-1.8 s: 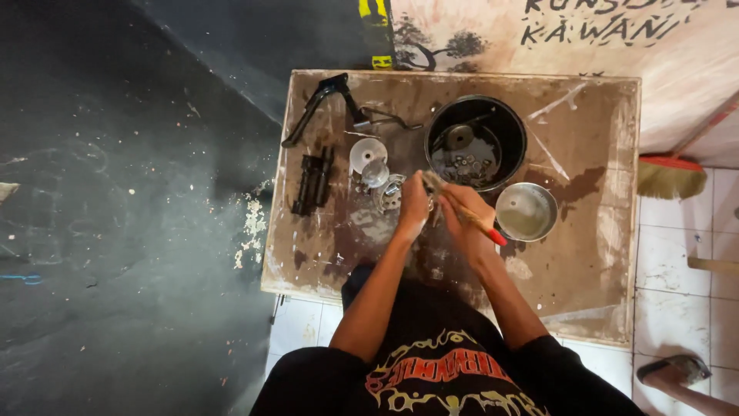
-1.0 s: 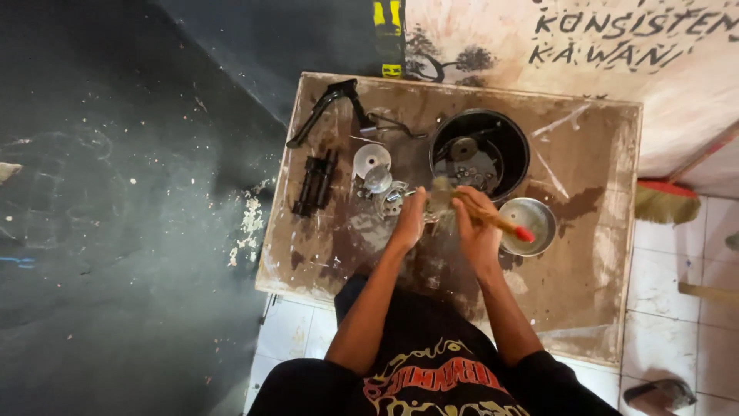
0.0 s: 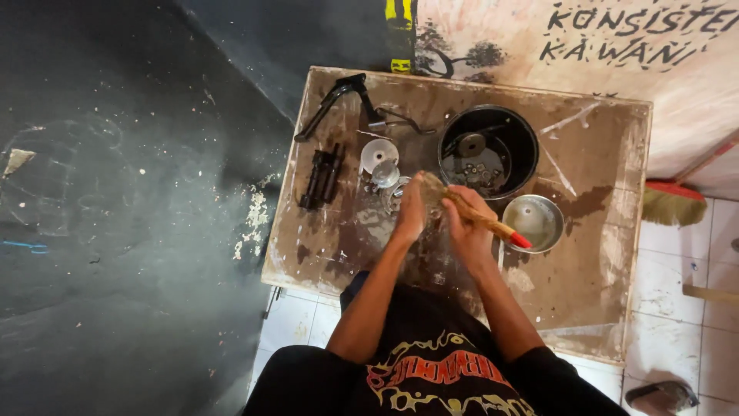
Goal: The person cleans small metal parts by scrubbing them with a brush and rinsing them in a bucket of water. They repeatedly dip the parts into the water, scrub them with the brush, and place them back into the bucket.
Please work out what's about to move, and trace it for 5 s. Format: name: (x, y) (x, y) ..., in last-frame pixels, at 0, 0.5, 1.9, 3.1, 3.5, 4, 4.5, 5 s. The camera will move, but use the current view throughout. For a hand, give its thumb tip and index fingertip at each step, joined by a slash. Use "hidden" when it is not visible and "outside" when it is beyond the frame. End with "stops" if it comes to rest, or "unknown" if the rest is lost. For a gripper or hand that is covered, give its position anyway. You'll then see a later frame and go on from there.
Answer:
paintbrush with red-tipped yellow handle: (473, 214) (465, 229) (473, 210) (473, 218) (480, 221) (477, 219) (473, 220) (461, 210)
left hand: (416, 179)/(432, 181) (421, 171)/(430, 174) (406, 179)/(426, 188) (417, 176)/(428, 184) (410, 178)/(430, 198) (413, 182)/(427, 197) (406, 177)/(425, 190) (407, 180)/(426, 188)
right hand: (446, 200)/(452, 188) (435, 216)/(437, 205) (440, 202)/(445, 187) (442, 201)/(448, 189) (443, 208)/(446, 196) (437, 200)/(443, 190) (436, 214)/(436, 200) (435, 201)/(437, 190)

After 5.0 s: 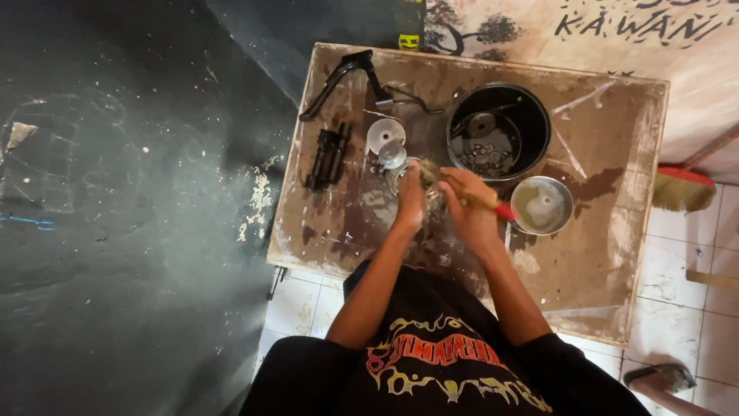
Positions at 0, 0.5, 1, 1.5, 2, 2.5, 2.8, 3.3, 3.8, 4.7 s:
paintbrush with red-tipped yellow handle: (469, 194) (485, 190) (509, 195) (481, 206) (483, 197) (492, 194) (500, 193) (498, 189) (485, 198) (506, 213)
small cylindrical metal bushing: (424, 179) (427, 180) (431, 181) (433, 179) (424, 178) (425, 182) (427, 172) (418, 174) (417, 177) (404, 197)
left hand: (413, 163)/(432, 171) (420, 159)/(433, 177) (424, 161)/(431, 172) (428, 163)/(438, 178) (425, 166)/(429, 166) (417, 162)/(426, 170) (415, 163)/(426, 162) (411, 163)/(425, 163) (402, 165)/(417, 170) (411, 194)/(408, 190)
right hand: (442, 184)/(444, 173) (455, 179)/(455, 167) (476, 183)/(478, 170) (446, 197)/(448, 183) (451, 186)/(455, 174) (464, 175)/(470, 164) (477, 176)/(478, 168) (467, 180)/(485, 157) (452, 187)/(466, 166) (481, 213)/(488, 200)

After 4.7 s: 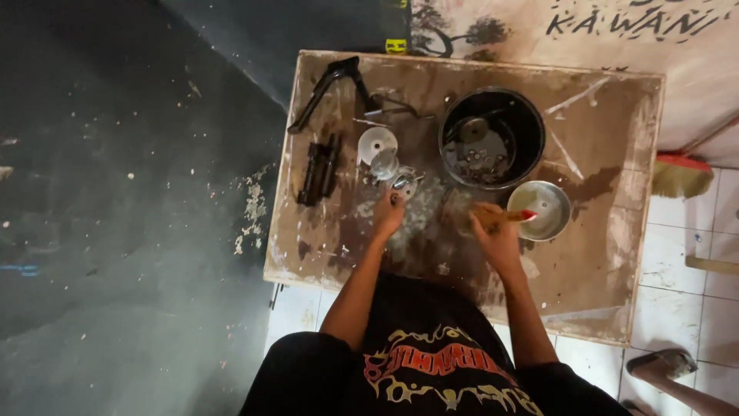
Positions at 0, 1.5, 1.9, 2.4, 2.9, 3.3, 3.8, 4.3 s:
paintbrush with red-tipped yellow handle: (497, 217) (538, 227) (540, 224) (538, 224) (543, 224) (547, 224) (547, 216) (474, 169)
small cylindrical metal bushing: (395, 199) (424, 145) stops
handful of small dark metal parts: hidden hidden hidden hidden hidden hidden (479, 147) (444, 150)
left hand: (401, 197)/(398, 192) (478, 157)/(479, 158) (477, 167)/(477, 168) (482, 181)/(485, 178) (488, 191)/(485, 195) (495, 197)/(489, 200) (478, 138)/(486, 142) (438, 136)/(452, 136)
right hand: (472, 218)/(478, 205) (514, 222)/(522, 212) (514, 221)/(521, 212) (514, 220)/(521, 211) (516, 217)/(522, 208) (522, 218)/(529, 209) (519, 209)/(529, 200) (452, 172)/(450, 159)

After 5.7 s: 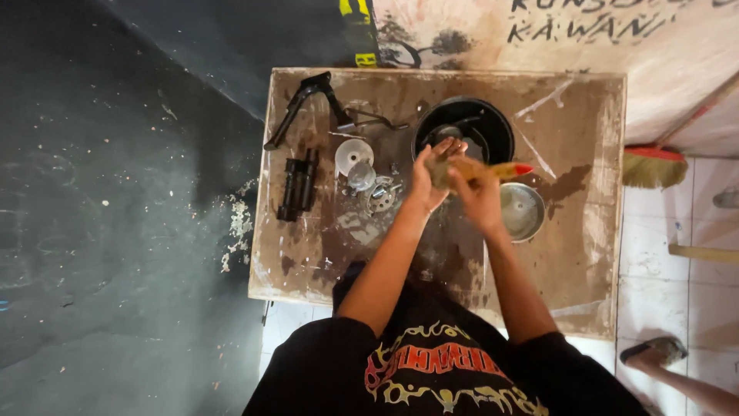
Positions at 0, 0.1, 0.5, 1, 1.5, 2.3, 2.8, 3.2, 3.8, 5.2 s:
paintbrush with red-tipped yellow handle: (480, 172) (476, 169) (513, 182) (514, 216) (570, 219) (445, 193) (441, 190) (445, 189) (470, 192) (416, 192)
handful of small dark metal parts: (439, 165) (438, 168) (435, 178) (436, 186) (426, 186) (421, 185) (415, 184) (410, 183) (411, 179) (404, 183)
left hand: (426, 142)/(452, 140) (433, 146)/(458, 144) (417, 163)/(430, 167) (427, 172)/(435, 171) (417, 164)/(424, 175) (409, 165)/(428, 162) (397, 164)/(412, 161) (393, 160)/(422, 151) (394, 161)/(408, 162) (387, 162)/(416, 152)
right hand: (453, 173)/(453, 160) (457, 165)/(459, 152) (489, 174)/(487, 166) (500, 211)/(504, 204) (564, 207)/(562, 207) (426, 186)/(427, 175) (421, 187)/(426, 174) (425, 187)/(426, 174) (441, 182)/(444, 168) (408, 194)/(408, 182)

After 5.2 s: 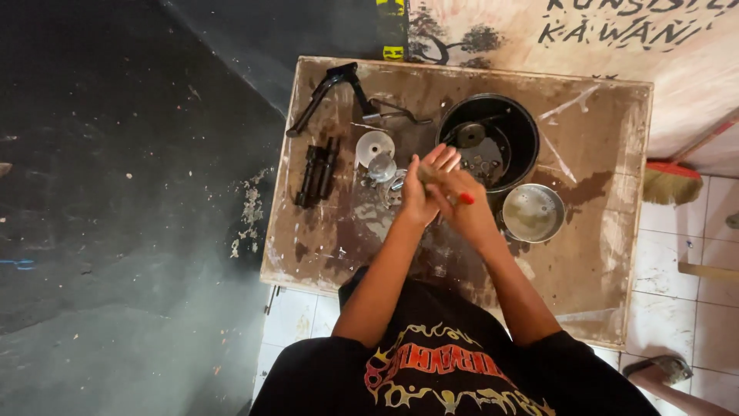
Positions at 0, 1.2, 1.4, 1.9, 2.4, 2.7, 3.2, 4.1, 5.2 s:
paintbrush with red-tipped yellow handle: (445, 185) (457, 191) (457, 191) (520, 189) (469, 182) (459, 202) (485, 200) (496, 193) (523, 207)
handful of small dark metal parts: (428, 177) (436, 196) (435, 196) (432, 194) (429, 192) (427, 194) (424, 195) (424, 191) hidden
left hand: (413, 155)/(443, 146) (426, 172)/(445, 169) (427, 165)/(450, 165) (412, 169)/(421, 186) (419, 163)/(444, 164) (416, 174)/(439, 175) (411, 172)/(418, 184) (418, 169)/(433, 157) (378, 177)/(392, 196)
right hand: (436, 186)/(437, 174) (443, 189)/(443, 174) (440, 192)/(442, 181) (493, 180)/(494, 171) (447, 182)/(447, 170) (433, 203)/(434, 189) (465, 187)/(470, 175) (469, 186)/(468, 175) (498, 197)/(495, 189)

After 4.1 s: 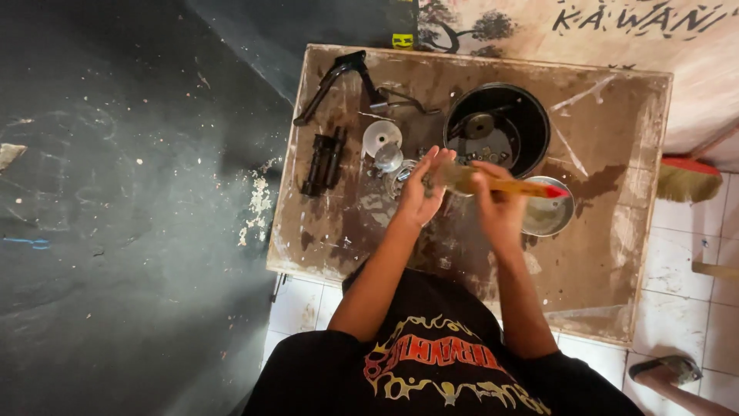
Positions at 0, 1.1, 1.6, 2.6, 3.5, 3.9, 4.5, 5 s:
paintbrush with red-tipped yellow handle: (500, 185) (527, 199) (553, 221) (547, 222) (433, 175) (459, 154) (498, 165) (555, 237)
handful of small dark metal parts: (428, 183) hidden hidden hidden (415, 169) (429, 170) (421, 191) (402, 199)
left hand: (423, 161)/(438, 149) (382, 168)/(396, 187) (353, 179)/(372, 185) (270, 166)/(302, 165) (398, 133)/(432, 121) (406, 148)/(434, 133) (409, 168)/(419, 175) (398, 192)/(401, 189)
right hand: (473, 177)/(473, 166) (501, 189)/(499, 181) (535, 208)/(532, 200) (536, 207)/(534, 199) (416, 170)/(419, 158) (439, 146)/(441, 131) (472, 153)/(475, 143) (537, 228)/(535, 222)

